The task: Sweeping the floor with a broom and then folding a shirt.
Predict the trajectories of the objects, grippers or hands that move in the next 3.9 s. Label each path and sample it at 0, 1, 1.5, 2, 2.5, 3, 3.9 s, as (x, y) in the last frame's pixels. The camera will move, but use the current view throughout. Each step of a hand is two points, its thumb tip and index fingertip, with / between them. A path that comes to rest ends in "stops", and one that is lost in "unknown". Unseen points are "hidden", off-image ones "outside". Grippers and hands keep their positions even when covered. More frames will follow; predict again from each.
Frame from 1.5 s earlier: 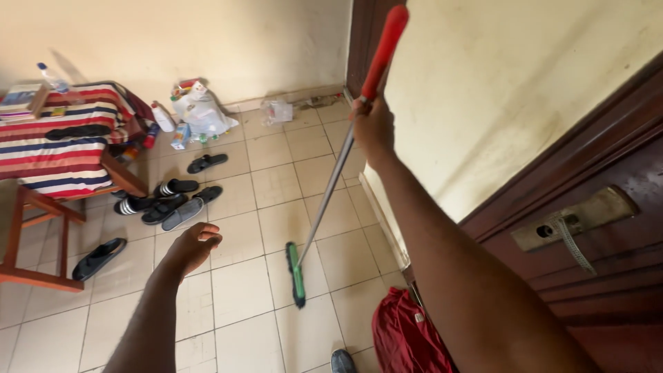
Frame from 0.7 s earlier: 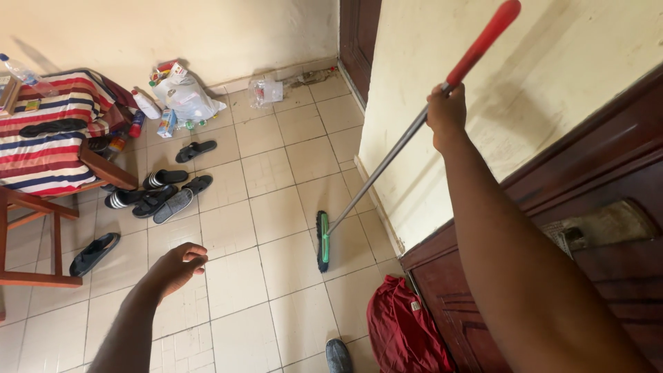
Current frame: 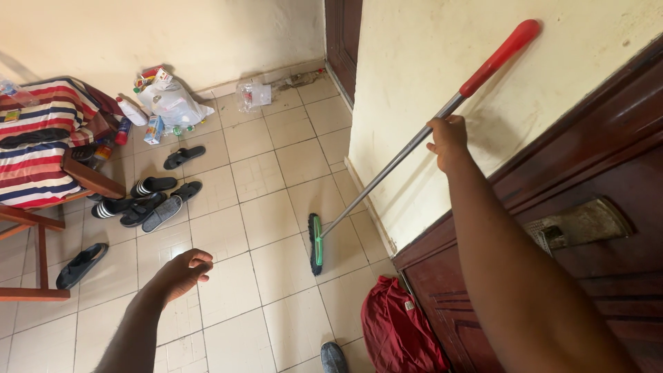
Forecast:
broom with red grip and green head: (416, 141) (404, 150) (404, 150) hidden hidden hidden hidden
left hand: (209, 266)/(210, 262) (142, 289)/(151, 282) outside unknown
right hand: (428, 122)/(441, 117) (316, 172)/(317, 176) outside outside outside unknown

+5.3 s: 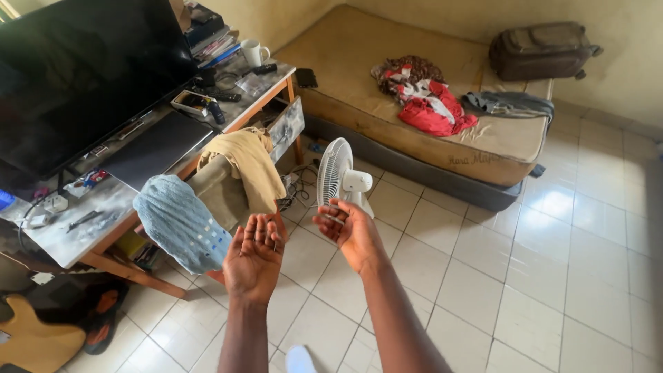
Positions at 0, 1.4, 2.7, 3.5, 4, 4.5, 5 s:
tan Nike T-shirt: (249, 164) (266, 153) (249, 92) (283, 103) (299, 118) (314, 105) (319, 112)
left hand: (240, 229)/(254, 219) (211, 109)/(218, 105) (239, 72)/(233, 62) (271, 49)/(267, 30) (271, 88)/(258, 84) (296, 53)/(301, 60) (296, 53)/(298, 60)
right hand: (343, 201)/(332, 201) (278, 136)/(279, 140) (241, 54)/(238, 50) (331, 82)/(331, 80) (364, 62)/(375, 56) (335, 65)/(339, 63) (318, 78)/(312, 58)

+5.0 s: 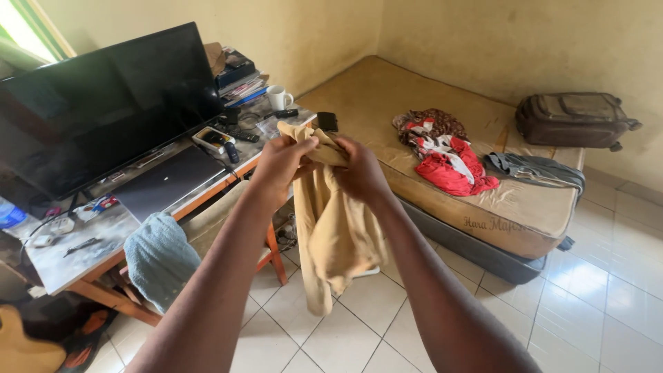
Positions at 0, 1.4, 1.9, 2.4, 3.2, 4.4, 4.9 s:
tan Nike T-shirt: (331, 218) (152, 272) (38, 278) outside outside outside outside
left hand: (310, 137)/(312, 142) (64, 199)/(86, 193) outside outside outside outside outside
right hand: (336, 169)/(330, 142) (167, 222)/(165, 212) outside outside outside outside outside

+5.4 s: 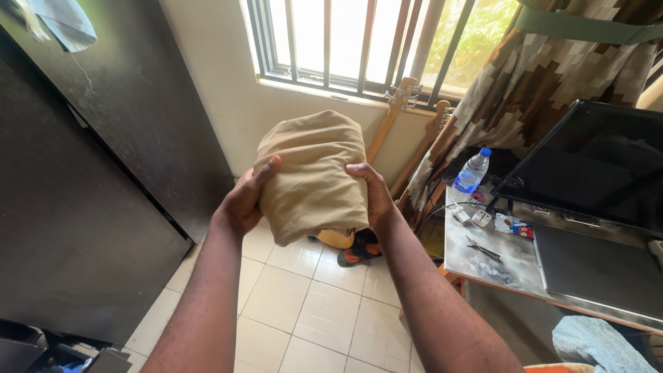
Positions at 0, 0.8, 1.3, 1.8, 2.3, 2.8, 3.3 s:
tan Nike T-shirt: (313, 176) (302, 179) (325, 204) (330, 209) (321, 214) (295, 212) (269, 232)
left hand: (276, 157)/(285, 158) (271, 176)/(273, 170) (304, 209)/(297, 209) (316, 220)/(303, 218) (309, 227)/(296, 227) (275, 228)/(270, 223) (242, 246)/(246, 240)
right hand: (349, 167)/(329, 163) (376, 171)/(360, 174) (423, 177)/(401, 183) (426, 163)/(404, 171) (416, 160)/(393, 169) (394, 162)/(373, 170) (374, 185)/(353, 191)

